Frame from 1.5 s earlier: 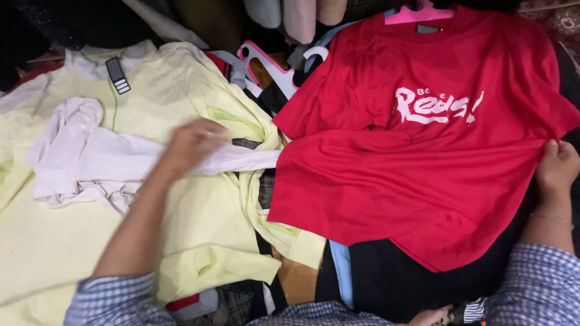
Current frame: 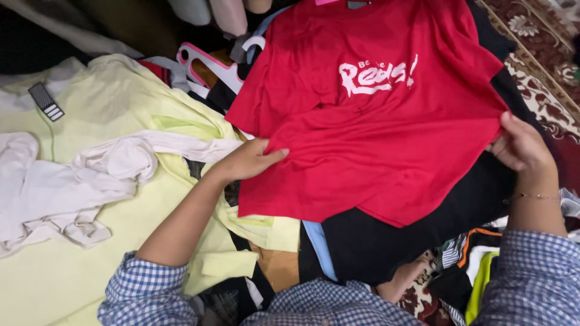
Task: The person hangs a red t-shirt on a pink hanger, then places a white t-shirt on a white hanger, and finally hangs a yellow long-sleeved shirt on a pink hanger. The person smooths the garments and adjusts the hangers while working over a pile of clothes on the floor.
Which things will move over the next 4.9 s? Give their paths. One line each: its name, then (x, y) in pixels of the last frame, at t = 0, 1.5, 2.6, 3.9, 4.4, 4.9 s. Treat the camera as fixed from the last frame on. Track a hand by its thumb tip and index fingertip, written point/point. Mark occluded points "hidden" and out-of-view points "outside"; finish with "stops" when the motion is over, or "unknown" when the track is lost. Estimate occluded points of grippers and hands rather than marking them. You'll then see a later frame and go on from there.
red printed t-shirt: (372, 113) (394, 133) (408, 130) (400, 126) (393, 134) (397, 137)
left hand: (287, 152)/(265, 160) (370, 249)/(351, 256) (337, 77)/(317, 52) (286, 77)/(299, 66) (238, 116)/(245, 103) (274, 136)/(268, 117)
right hand: (502, 113)/(487, 113) (531, 140)/(563, 127) (348, 54)/(363, 35) (287, 109)/(292, 85) (301, 88)/(295, 92) (302, 98)/(301, 110)

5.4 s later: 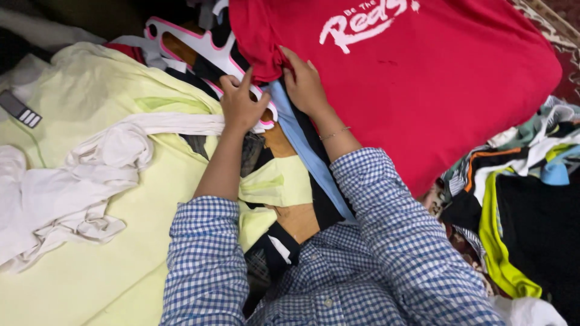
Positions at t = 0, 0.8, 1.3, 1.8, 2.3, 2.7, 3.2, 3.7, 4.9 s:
red printed t-shirt: (390, 68) (383, 68) (379, 68) (378, 71) (376, 72) (366, 64) (278, 78) stops
white shirt: (68, 190) (68, 190) (68, 190) (68, 190) (68, 190) (68, 190) (68, 190) (68, 190) (98, 142)
white hanger: (217, 56) (202, 50) (204, 52) (209, 52) (206, 54) (211, 51) (213, 53) (199, 55) (199, 55)
empty pink hanger: (195, 38) (171, 46) (175, 39) (179, 45) (181, 47) (191, 47) (203, 48) (163, 31) (163, 31)
left hand: (269, 94)/(252, 67) (241, 93)/(219, 62) (241, 93)/(222, 63) (244, 96)/(228, 65) (239, 94)/(223, 64) (243, 95)/(223, 62) (252, 101)/(224, 55) (84, 101)/(34, 71) (45, 195)/(17, 186)
right hand: (287, 71)/(280, 47) (293, 62)/(288, 60) (293, 59)/(288, 57) (264, 83)/(256, 54) (251, 93)/(250, 88) (239, 70)/(241, 85) (237, 81)/(240, 79) (152, 125)/(149, 124) (185, 30)/(182, 29)

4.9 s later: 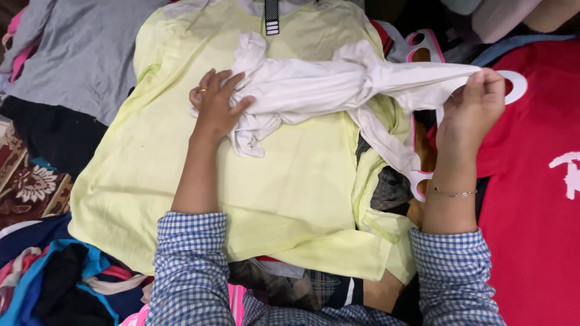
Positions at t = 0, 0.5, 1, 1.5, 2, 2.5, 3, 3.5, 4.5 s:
white shirt: (304, 89) (304, 93) (299, 95) (318, 103) (322, 105) (316, 104) (333, 110) (314, 105) (433, 43)
left hand: (253, 100)/(243, 78) (221, 76)/(234, 80) (181, 74)/(166, 66) (247, 90)/(240, 110) (238, 79)/(225, 87) (211, 69)/(214, 74) (254, 101)/(260, 117) (194, 69)/(206, 62) outside
right hand: (474, 75)/(473, 73) (376, 101)/(382, 103) (427, 80)/(426, 87) (449, 74)/(451, 78) (436, 77)/(441, 77) (428, 85)/(433, 79) (472, 74)/(477, 71) (419, 119)/(437, 73) outside

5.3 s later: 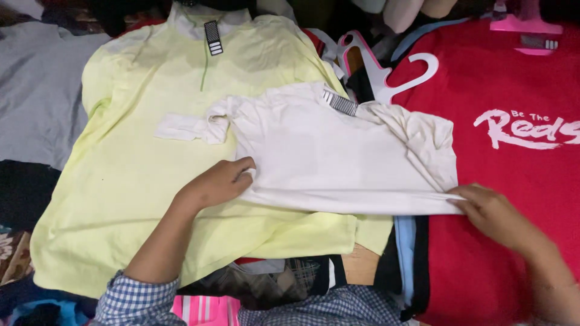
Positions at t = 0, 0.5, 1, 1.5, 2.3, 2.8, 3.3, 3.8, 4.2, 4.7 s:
white shirt: (335, 154) (334, 180) (341, 181) stops
white hanger: (381, 89) (381, 89) (381, 89) (398, 67) (405, 65) (404, 66) (406, 64) (408, 65) (402, 55) (412, 37)
empty pink hanger: (364, 62) (364, 62) (364, 62) (364, 62) (389, 68) (389, 68) (391, 68) (392, 68) (390, 83) (390, 83)
left hand: (246, 177)/(251, 178) (257, 173)/(245, 181) (327, 101)/(324, 98) (320, 118)/(320, 93) (321, 116)/(324, 97) (321, 117)/(325, 99) (321, 116)/(325, 99) (321, 117)/(326, 99) (321, 115)/(325, 98) (320, 113)/(321, 104)
right hand: (458, 203)/(446, 196) (444, 239)/(439, 237) (397, 111)/(402, 107) (384, 127)/(398, 128) (388, 120)/(398, 124) (386, 121)/(398, 125) (387, 120)/(399, 124) (387, 120)/(400, 124) (389, 107)/(396, 108) (412, 108)/(413, 79)

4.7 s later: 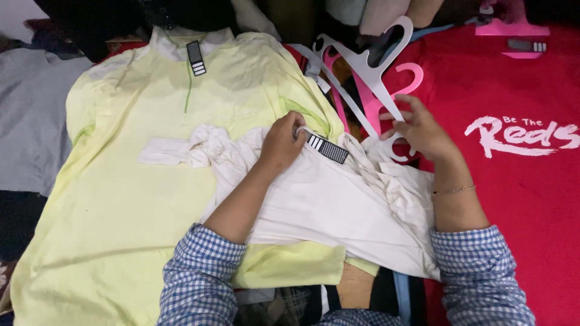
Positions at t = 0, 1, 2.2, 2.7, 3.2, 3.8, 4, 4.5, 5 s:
white hanger: (372, 77) (443, 109) (438, 123) (438, 121) (452, 119) (439, 117) (434, 120) (374, 135) (390, 133)
left hand: (303, 134)/(304, 125) (306, 140)/(316, 140) (314, 140)/(317, 125) (324, 135)/(328, 113) (302, 142)/(311, 143) (301, 148)/(312, 123) (307, 146)/(317, 122) (311, 165)/(322, 123) (310, 161)/(319, 118)
right hand: (396, 125)/(395, 96) (523, 135)/(516, 127) (430, 159)/(452, 106) (431, 159)/(450, 109) (459, 165)/(462, 110) (445, 165)/(445, 112) (436, 168)/(435, 117) (371, 182)/(374, 134) (398, 182)/(395, 122)

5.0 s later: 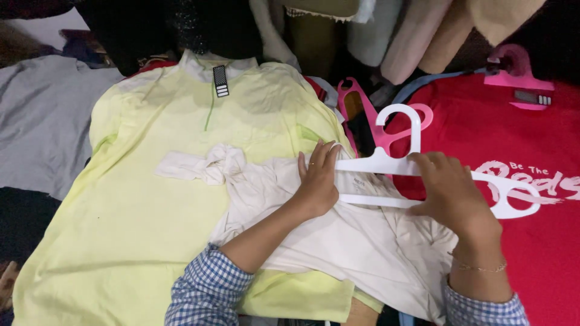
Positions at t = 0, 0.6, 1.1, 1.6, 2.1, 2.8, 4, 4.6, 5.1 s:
white shirt: (344, 235) (334, 235) (333, 233) (320, 222) (323, 221) (338, 218) (336, 226) (343, 221) (352, 215)
white hanger: (406, 168) (361, 170) (352, 163) (349, 156) (346, 145) (336, 150) (347, 170) (368, 154) (365, 144)
left hand: (326, 188)/(338, 147) (327, 185)/(336, 143) (331, 182)/(343, 145) (315, 166)/(309, 153) (314, 160)/(302, 152) (305, 160)/(286, 157) (309, 154)/(299, 166) (309, 150)/(302, 151) (305, 147)/(298, 142)
right hand: (411, 216)/(411, 157) (358, 214)/(364, 163) (347, 202)/(357, 158) (344, 196)/(352, 177) (342, 195)/(343, 192) (421, 199)/(422, 195) (380, 190)/(377, 168) (406, 172)/(405, 158) (424, 170)/(436, 150)

